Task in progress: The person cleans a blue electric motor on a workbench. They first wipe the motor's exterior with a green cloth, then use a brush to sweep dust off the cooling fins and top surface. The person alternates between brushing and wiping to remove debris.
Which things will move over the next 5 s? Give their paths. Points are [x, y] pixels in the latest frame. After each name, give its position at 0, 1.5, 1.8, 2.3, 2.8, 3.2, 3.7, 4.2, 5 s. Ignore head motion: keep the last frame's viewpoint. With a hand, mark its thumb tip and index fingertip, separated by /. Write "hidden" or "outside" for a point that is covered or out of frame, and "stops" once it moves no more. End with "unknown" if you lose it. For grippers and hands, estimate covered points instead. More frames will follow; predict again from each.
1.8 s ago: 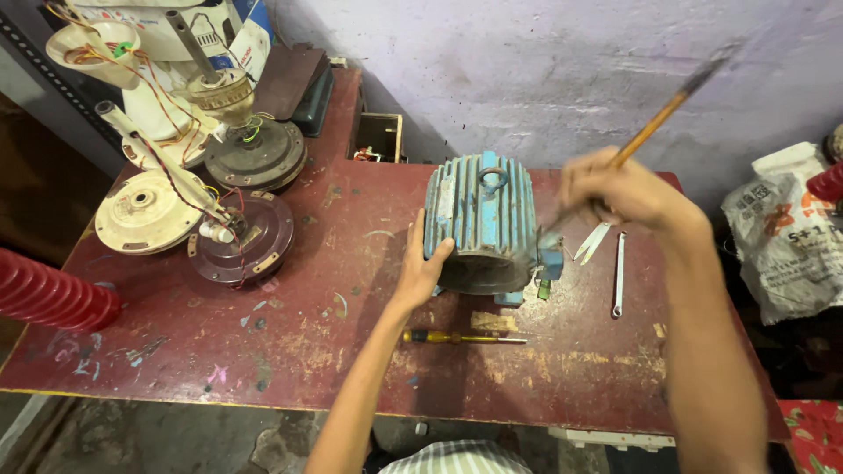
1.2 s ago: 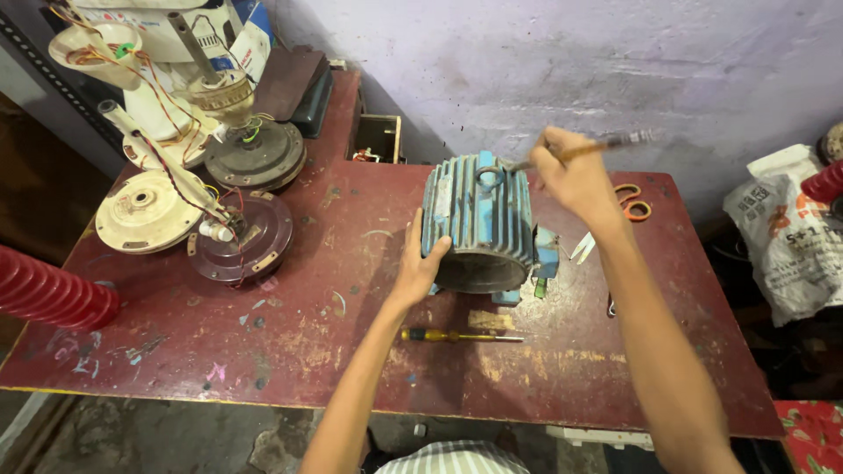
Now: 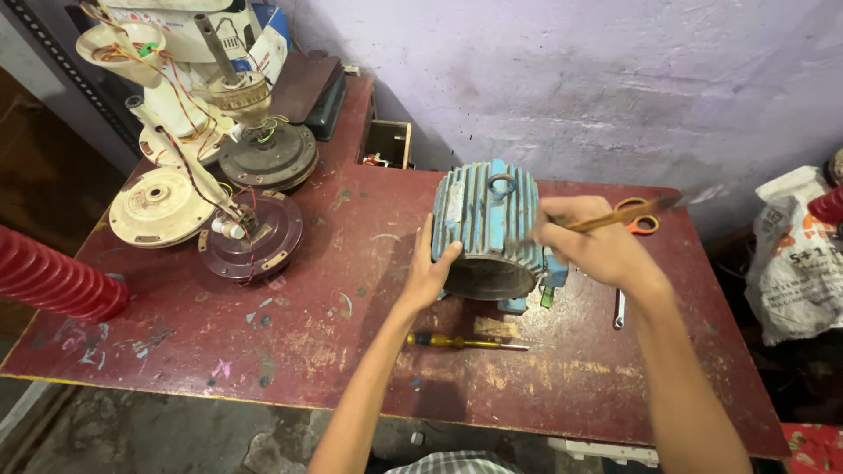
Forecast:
long orange-handled paintbrush: [616, 216] [520, 177] [515, 170] [482, 101] [501, 88] [483, 114] [457, 145] [487, 121] [497, 93]
left hand: [458, 244]/[430, 214] [456, 247]/[430, 215] [455, 246]/[429, 216] [453, 246]/[425, 216] [455, 247]/[429, 216] [455, 247]/[428, 216] [457, 246]/[430, 216] [448, 241]/[430, 215] [440, 239]/[432, 217]
right hand: [540, 225]/[544, 237] [489, 211]/[486, 224] [489, 193]/[485, 203] [473, 144]/[475, 157] [483, 133]/[484, 147] [476, 129]/[484, 139] [468, 178]/[476, 194] [461, 180]/[465, 199] [474, 122]/[477, 136]

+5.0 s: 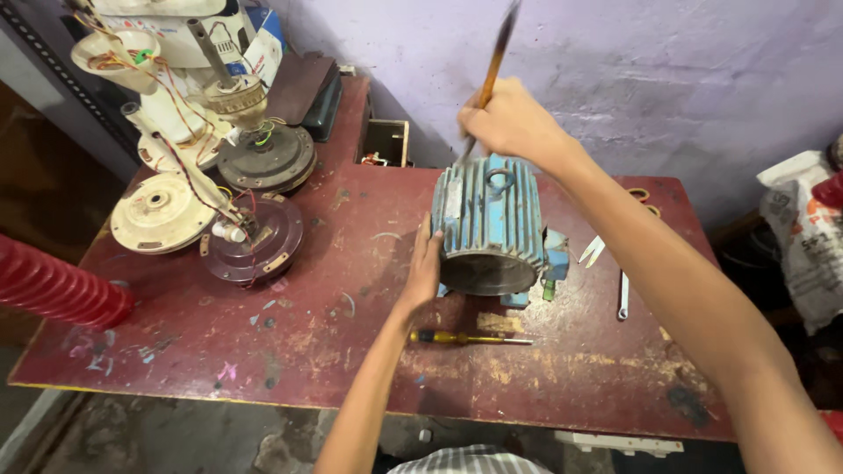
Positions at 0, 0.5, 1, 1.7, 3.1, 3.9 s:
long orange-handled paintbrush: [489, 86] [496, 111] [505, 109] [477, 100] [473, 160] [480, 94]
right hand: [466, 116]/[469, 131] [475, 146]/[468, 167] [478, 142]/[477, 163] [464, 115]/[467, 121] [467, 183]/[479, 200] [474, 135]/[474, 152]

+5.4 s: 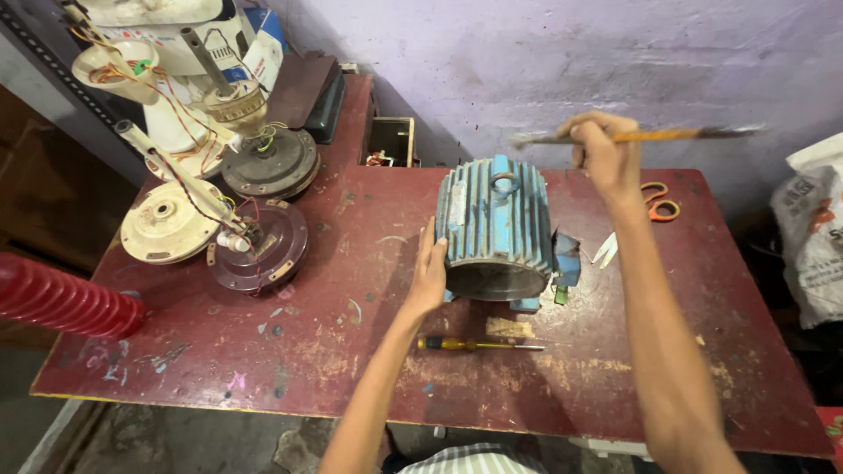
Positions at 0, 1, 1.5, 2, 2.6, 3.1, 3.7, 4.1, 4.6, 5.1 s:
long orange-handled paintbrush: [635, 136] [650, 185] [629, 158] [644, 177] [698, 189] [693, 199] [667, 187] [644, 217] [601, 275] [605, 302]
right hand: [580, 137]/[562, 146] [563, 227]/[557, 246] [576, 148]/[555, 155] [588, 168]/[564, 182] [608, 200]/[593, 226] [606, 212]/[584, 217] [593, 205]/[580, 212] [586, 219]/[583, 232] [610, 261]/[597, 234] [566, 283]/[580, 269]

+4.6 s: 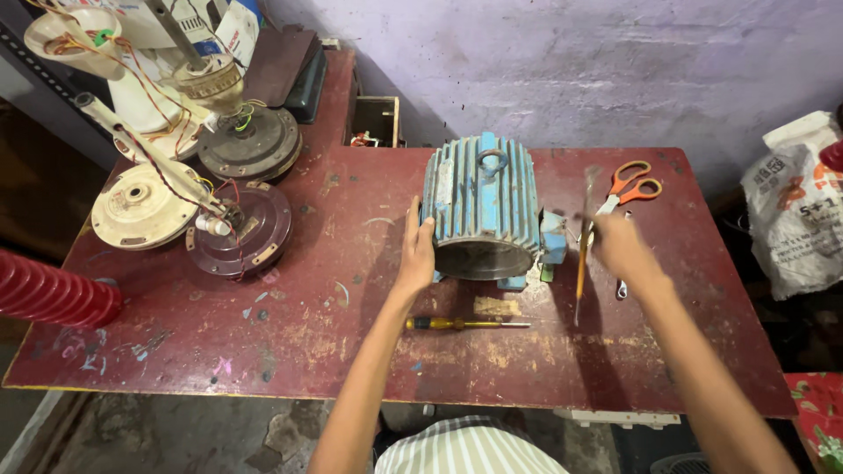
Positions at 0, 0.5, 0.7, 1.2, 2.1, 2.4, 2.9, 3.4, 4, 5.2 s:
long orange-handled paintbrush: [582, 253] [585, 281] stops
small green scraper tool: [547, 271] [548, 271] [554, 264] [571, 246] [564, 223] [568, 211] [562, 212] [582, 199] [550, 203] [541, 146]
left hand: [426, 221]/[415, 199] [426, 221]/[415, 199] [426, 220]/[415, 198] [425, 220]/[414, 197] [478, 193]/[433, 157] [475, 193]/[431, 162] [463, 191]/[431, 161] stops
right hand: [590, 241]/[578, 214] [548, 263]/[562, 249] [558, 260]/[563, 248] [582, 247]/[584, 245] [551, 222]/[555, 212] [558, 213]/[563, 204] [555, 214]/[562, 207] [579, 199]/[587, 189] [541, 211]/[544, 203] [552, 144]/[542, 136]

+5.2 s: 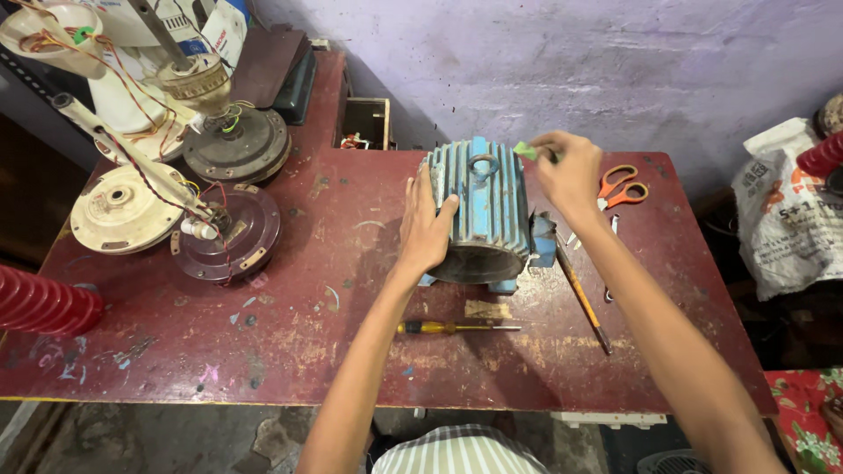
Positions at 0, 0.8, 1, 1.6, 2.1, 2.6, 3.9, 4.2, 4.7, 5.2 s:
small green scraper tool: [535, 151] [532, 168] [532, 208] [520, 194] [518, 183] [503, 165] hidden hidden hidden hidden
right hand: [545, 149]/[535, 140] [538, 180]/[520, 165] [544, 225]/[529, 200] [531, 222]/[521, 187] [525, 190]/[513, 168] [510, 172]/[500, 158] [522, 200]/[496, 179] [513, 224]/[502, 210] [516, 224]/[500, 214] [523, 248]/[498, 230]

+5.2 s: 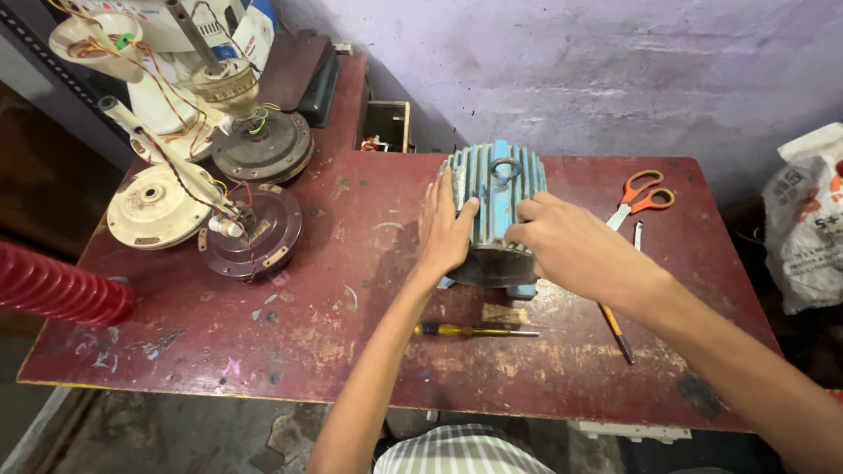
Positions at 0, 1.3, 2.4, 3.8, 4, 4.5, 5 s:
small green scraper tool: hidden hidden [523, 174] [507, 96] [517, 170] [498, 191] [496, 221]
right hand: [545, 253]/[520, 235] [531, 227]/[527, 225] [554, 170]/[522, 173] [520, 97]/[506, 94] [550, 178]/[520, 168] [529, 213]/[500, 193] [529, 240]/[494, 218]

